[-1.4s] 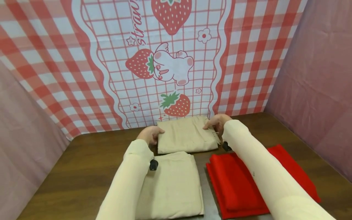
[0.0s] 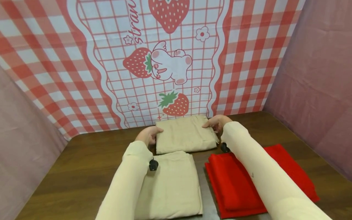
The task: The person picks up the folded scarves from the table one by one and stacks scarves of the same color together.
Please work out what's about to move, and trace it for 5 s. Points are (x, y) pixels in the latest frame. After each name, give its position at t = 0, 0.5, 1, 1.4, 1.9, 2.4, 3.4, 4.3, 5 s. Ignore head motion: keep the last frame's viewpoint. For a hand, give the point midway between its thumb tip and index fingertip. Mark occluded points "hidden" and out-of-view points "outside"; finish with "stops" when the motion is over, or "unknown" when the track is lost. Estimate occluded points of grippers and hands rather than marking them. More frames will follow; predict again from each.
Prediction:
folded beige scarf: (184, 134) (184, 133) (183, 128) (179, 129) (176, 130) (174, 132) (172, 137) (171, 143) (169, 146)
left hand: (167, 131) (167, 128) (163, 124) (158, 125) (154, 125) (150, 127) (147, 132) (146, 136) (143, 142)
right hand: (207, 127) (210, 123) (209, 118) (208, 117) (204, 118) (201, 120) (201, 125) (201, 130) (201, 133)

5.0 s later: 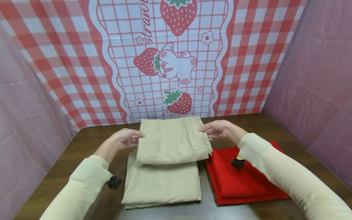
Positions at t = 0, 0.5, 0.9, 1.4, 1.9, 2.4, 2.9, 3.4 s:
folded beige scarf: (173, 141) (171, 141) (168, 144) (166, 149) (165, 155) (161, 159) (161, 165) (162, 170)
left hand: (149, 135) (147, 135) (144, 137) (142, 141) (141, 146) (137, 150) (130, 156) (133, 160)
right hand: (203, 129) (202, 130) (200, 132) (200, 137) (198, 144) (195, 147) (195, 152) (197, 157)

